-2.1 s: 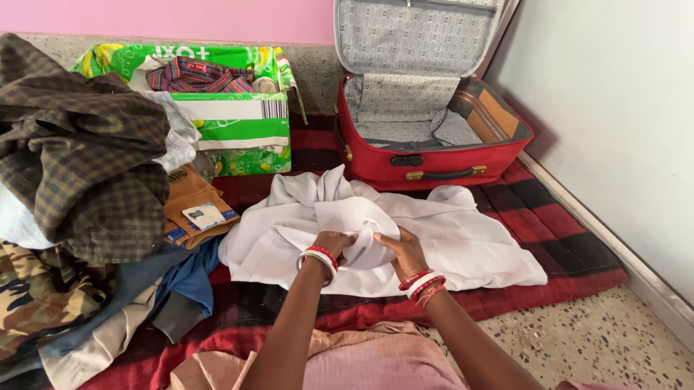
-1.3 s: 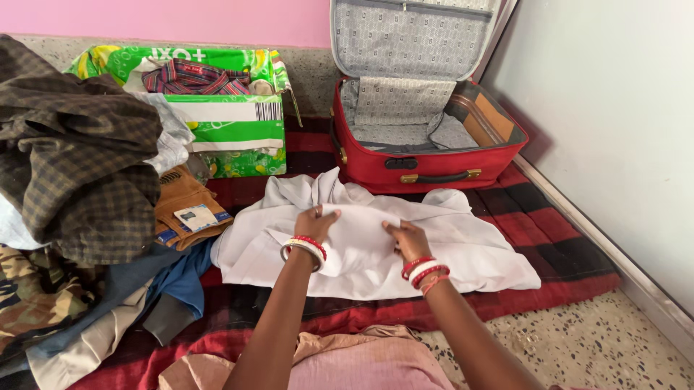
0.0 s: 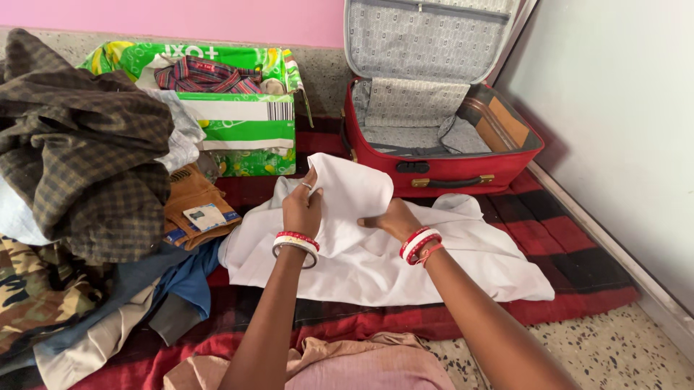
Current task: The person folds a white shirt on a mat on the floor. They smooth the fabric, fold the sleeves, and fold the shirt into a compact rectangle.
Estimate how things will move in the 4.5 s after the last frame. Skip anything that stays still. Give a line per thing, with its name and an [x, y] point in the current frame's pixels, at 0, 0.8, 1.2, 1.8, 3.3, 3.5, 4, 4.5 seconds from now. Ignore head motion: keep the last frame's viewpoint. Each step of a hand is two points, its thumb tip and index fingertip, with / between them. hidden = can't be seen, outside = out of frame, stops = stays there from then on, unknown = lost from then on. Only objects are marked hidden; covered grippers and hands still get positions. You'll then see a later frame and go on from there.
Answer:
left hand: [319, 188]/[313, 164] [325, 189]/[314, 173] [325, 203]/[312, 197] [323, 208]/[306, 203] [292, 249]/[283, 237] [287, 251]/[270, 239] [310, 253]/[296, 257] [310, 247]/[291, 200]
right hand: [362, 215]/[366, 204] [360, 196]/[358, 180] [358, 201]/[362, 181] [342, 225]/[346, 216] [338, 276]/[345, 253] [339, 270]/[350, 251] [335, 276]/[345, 258] [361, 224]/[355, 220]

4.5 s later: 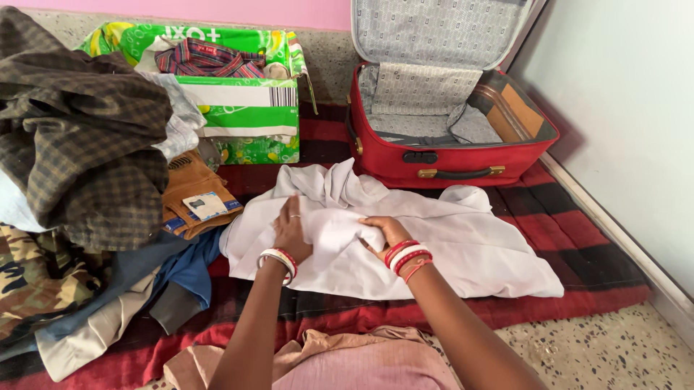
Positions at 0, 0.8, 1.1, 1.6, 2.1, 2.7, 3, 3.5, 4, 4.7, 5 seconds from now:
left hand: [313, 242]/[294, 192] [306, 215]/[301, 213] [300, 259]/[281, 248] [298, 230]/[287, 253] [314, 240]/[310, 244] [283, 239]/[291, 229] [285, 242]/[285, 228] [299, 223]/[290, 212] [299, 224]/[285, 222] [310, 243]/[314, 233] [309, 229]/[311, 217]
right hand: [365, 220]/[359, 215] [348, 233]/[345, 215] [348, 271]/[342, 245] [348, 253]/[351, 246] [346, 257]/[345, 242] [357, 250]/[352, 237] [356, 249]/[356, 235] [359, 232]/[362, 233] [355, 244]/[367, 232] [363, 260]/[371, 252] [348, 277]/[337, 270]

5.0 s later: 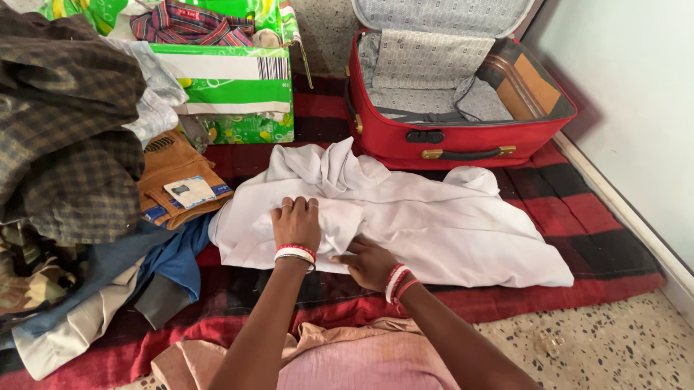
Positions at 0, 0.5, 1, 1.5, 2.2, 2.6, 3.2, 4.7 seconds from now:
white shirt: [380, 221] [378, 217] [380, 227] [381, 222] [378, 234] stops
left hand: [308, 216]/[310, 203] [311, 253]/[316, 235] [302, 258]/[315, 242] [315, 246]/[318, 241] [357, 215]/[362, 205] [362, 206]/[365, 201] [381, 201]/[391, 177] [376, 193]/[379, 190]
right hand: [349, 266]/[337, 258] [356, 252]/[352, 244] [384, 277]/[366, 265] [382, 265]/[373, 259] [410, 212]/[405, 204] [407, 190]/[406, 178] [407, 197]/[405, 192] [415, 208]/[416, 199]

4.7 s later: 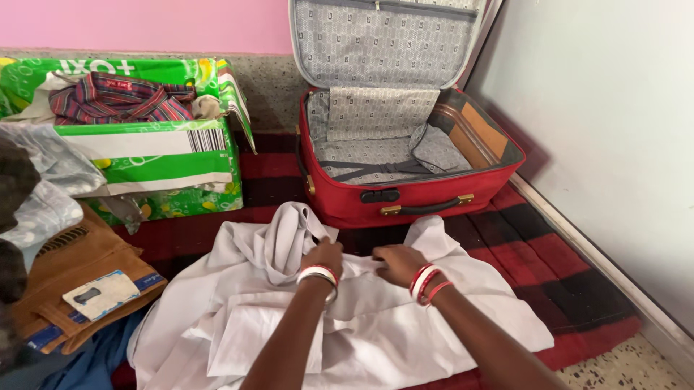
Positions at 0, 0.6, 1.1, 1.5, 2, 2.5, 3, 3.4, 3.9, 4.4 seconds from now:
white shirt: [342, 309] [337, 305] [339, 306] [341, 311] [336, 310] [336, 312] [331, 312] stops
left hand: [335, 257]/[338, 251] [314, 227]/[313, 226] [313, 236]/[309, 231] [308, 253]/[308, 251] [307, 286]/[307, 279] [356, 323]/[349, 312] [379, 324]/[371, 299] [382, 327]/[372, 299] [385, 322]/[376, 295] [391, 296]/[386, 276]
right hand: [378, 271]/[378, 259] [428, 241]/[429, 239] [434, 246]/[437, 238] [439, 266]/[437, 257] [466, 294]/[459, 283] [463, 300]/[456, 291] [448, 287]/[441, 269] [483, 275]/[489, 276] [461, 281]/[480, 256] [461, 284]/[461, 266]

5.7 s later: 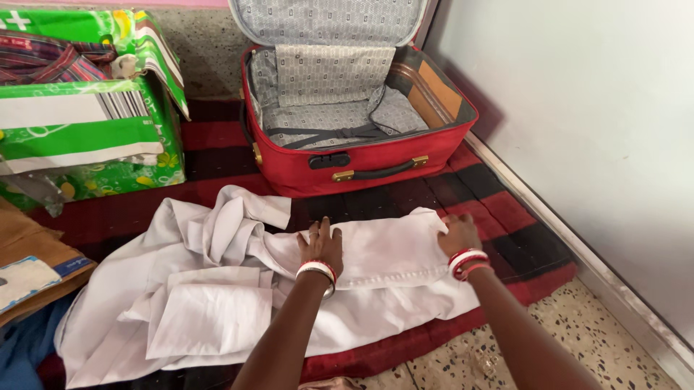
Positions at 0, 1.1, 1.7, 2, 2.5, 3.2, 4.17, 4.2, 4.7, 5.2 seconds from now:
white shirt: [280, 284] [281, 286] [291, 285] [292, 284] [292, 298] [293, 305] [279, 314] [281, 313] stops
left hand: [336, 251]/[336, 233] [281, 263]/[272, 246] [236, 243]/[230, 243] [246, 205]/[244, 207] [247, 255]/[249, 242] [253, 288]/[249, 276] [200, 220]/[195, 250] [203, 220]/[197, 255] [181, 210]/[187, 213] [186, 201]/[193, 210]
right hand: [440, 233]/[445, 219] [368, 264]/[368, 253] [326, 280]/[323, 260] [297, 257]/[301, 241] [290, 225]/[284, 245] [291, 244]/[287, 242] [268, 202]/[272, 210] [268, 202]/[273, 211] [289, 191]/[283, 200] [279, 192]/[275, 203]

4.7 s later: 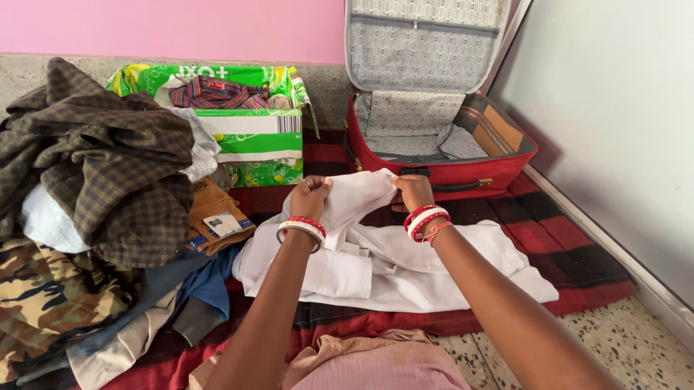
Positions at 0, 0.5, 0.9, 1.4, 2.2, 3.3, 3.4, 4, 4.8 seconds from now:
left hand: [331, 182]/[331, 186] [330, 179]/[331, 187] [324, 181]/[316, 174] [312, 168]/[308, 166] [322, 192]/[306, 159] [318, 188]/[315, 180] [322, 193]/[317, 187] [321, 217]/[323, 206] [323, 245]/[325, 238]
right hand: [393, 179]/[387, 186] [387, 178]/[381, 187] [374, 193]/[373, 196] [374, 175]/[371, 178] [351, 210]/[352, 182] [365, 204]/[362, 198] [356, 208]/[359, 189] [358, 223]/[357, 196] [367, 244]/[361, 232]

